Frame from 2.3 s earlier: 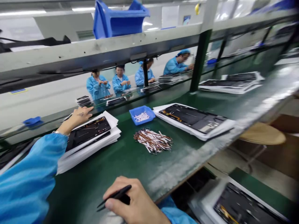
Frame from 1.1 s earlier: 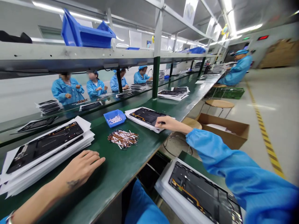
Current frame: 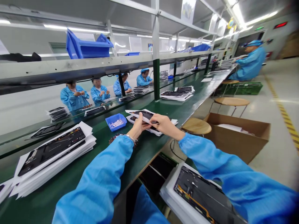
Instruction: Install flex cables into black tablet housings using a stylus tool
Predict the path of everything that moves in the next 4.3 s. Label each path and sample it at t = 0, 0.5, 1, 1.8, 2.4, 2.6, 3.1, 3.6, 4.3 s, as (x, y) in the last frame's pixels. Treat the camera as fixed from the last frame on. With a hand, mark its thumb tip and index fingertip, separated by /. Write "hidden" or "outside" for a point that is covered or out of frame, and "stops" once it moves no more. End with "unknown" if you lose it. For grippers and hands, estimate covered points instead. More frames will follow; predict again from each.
black stylus tool: (155, 123) (201, 149) (132, 169) hidden hidden (110, 131) (58, 182) (58, 182) (55, 185)
black tablet housing on white sheet: (146, 116) (136, 120) (84, 211) (79, 199) (78, 205) stops
thin copper flex cable: hidden hidden hidden hidden hidden (104, 138) (50, 188) (46, 187) (46, 184)
left hand: (144, 111)/(148, 117) (124, 129)/(123, 122) outside/(66, 213) outside outside outside (50, 204)/(57, 209) (45, 209)/(59, 211) (45, 206)/(49, 215)
right hand: (151, 123)/(150, 125) (190, 141)/(175, 136) (129, 166)/(114, 168) (125, 140)/(126, 141) (124, 144)/(126, 141) (103, 144)/(109, 143) (36, 193)/(55, 190) (34, 197)/(52, 194) (27, 206)/(48, 200)

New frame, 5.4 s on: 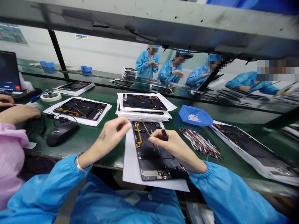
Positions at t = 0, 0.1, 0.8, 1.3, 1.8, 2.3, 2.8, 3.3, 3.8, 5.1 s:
black stylus tool: (165, 136) (164, 136) (161, 141) (191, 143) (172, 149) (163, 145) (159, 146) (154, 146) (157, 145) (155, 146)
thin copper flex cable: (147, 131) (146, 130) (142, 126) (139, 128) (143, 133) (146, 132) (148, 133) (149, 135) (147, 143) (147, 143)
left hand: (130, 123)/(128, 130) (137, 135)/(136, 140) (148, 136)/(144, 140) (144, 138)/(142, 142) (145, 142)/(142, 145) (145, 145)/(141, 149) (145, 146)/(142, 151) (145, 148)/(141, 153) (136, 151)/(137, 150) (132, 162)/(140, 157)
right hand: (148, 138)/(152, 143) (147, 138)/(150, 143) (146, 143)/(149, 148) (191, 131)/(170, 147) (160, 150)/(159, 147) (153, 145)/(155, 150) (150, 146)/(154, 153) (145, 146)/(152, 155) (151, 143)/(152, 149) (148, 144)/(152, 152)

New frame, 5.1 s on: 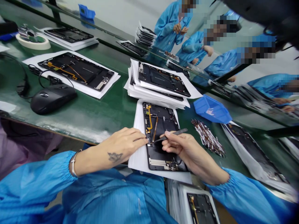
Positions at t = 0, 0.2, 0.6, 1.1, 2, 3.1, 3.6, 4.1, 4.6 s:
left hand: (137, 146)/(148, 143) (138, 146)/(149, 142) (138, 146)/(148, 143) (137, 146)/(149, 142) (147, 138)/(145, 142) (140, 141)/(148, 141) stops

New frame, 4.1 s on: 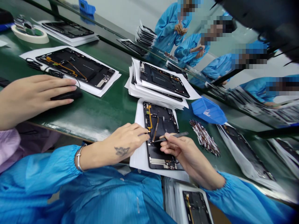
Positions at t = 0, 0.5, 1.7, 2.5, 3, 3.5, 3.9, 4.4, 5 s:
left hand: (140, 141)/(147, 140) (140, 141)/(148, 140) (140, 142)/(148, 140) (140, 142)/(148, 141) (139, 142)/(148, 140) (140, 143)/(147, 141) (140, 141)/(148, 139) (149, 140)/(146, 143) (149, 142)/(147, 145)

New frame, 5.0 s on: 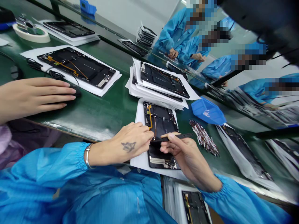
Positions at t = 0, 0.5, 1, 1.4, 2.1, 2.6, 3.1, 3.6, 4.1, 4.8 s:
left hand: (150, 142)/(147, 144) (141, 141)/(148, 141) (141, 141)/(148, 140) (141, 142)/(147, 140) (141, 142)/(147, 141) (142, 141)/(148, 140) stops

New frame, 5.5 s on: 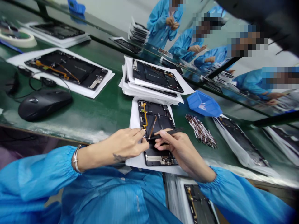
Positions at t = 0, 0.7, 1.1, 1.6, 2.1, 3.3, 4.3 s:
black stylus tool: (166, 134) (209, 148) (204, 165) (220, 169) (197, 159) (277, 161) outside
black tablet housing on white sheet: (158, 133) (158, 133) (150, 131) (169, 97) (191, 56) (160, 65) (160, 65)
black tablet housing on white sheet: (243, 140) (243, 140) (243, 140) (243, 140) (243, 140) (243, 140) (256, 131)
thin copper flex cable: (153, 126) (153, 126) (147, 121) hidden hidden hidden hidden
left hand: (139, 144)/(142, 144) (144, 121)/(137, 101) (153, 119)/(145, 118) unknown
right hand: (158, 131)/(155, 136) (212, 145)/(189, 142) (209, 163)/(186, 158) (209, 164)/(210, 159) (189, 154)/(191, 148) (267, 153)/(256, 149) (298, 155)/(286, 154)

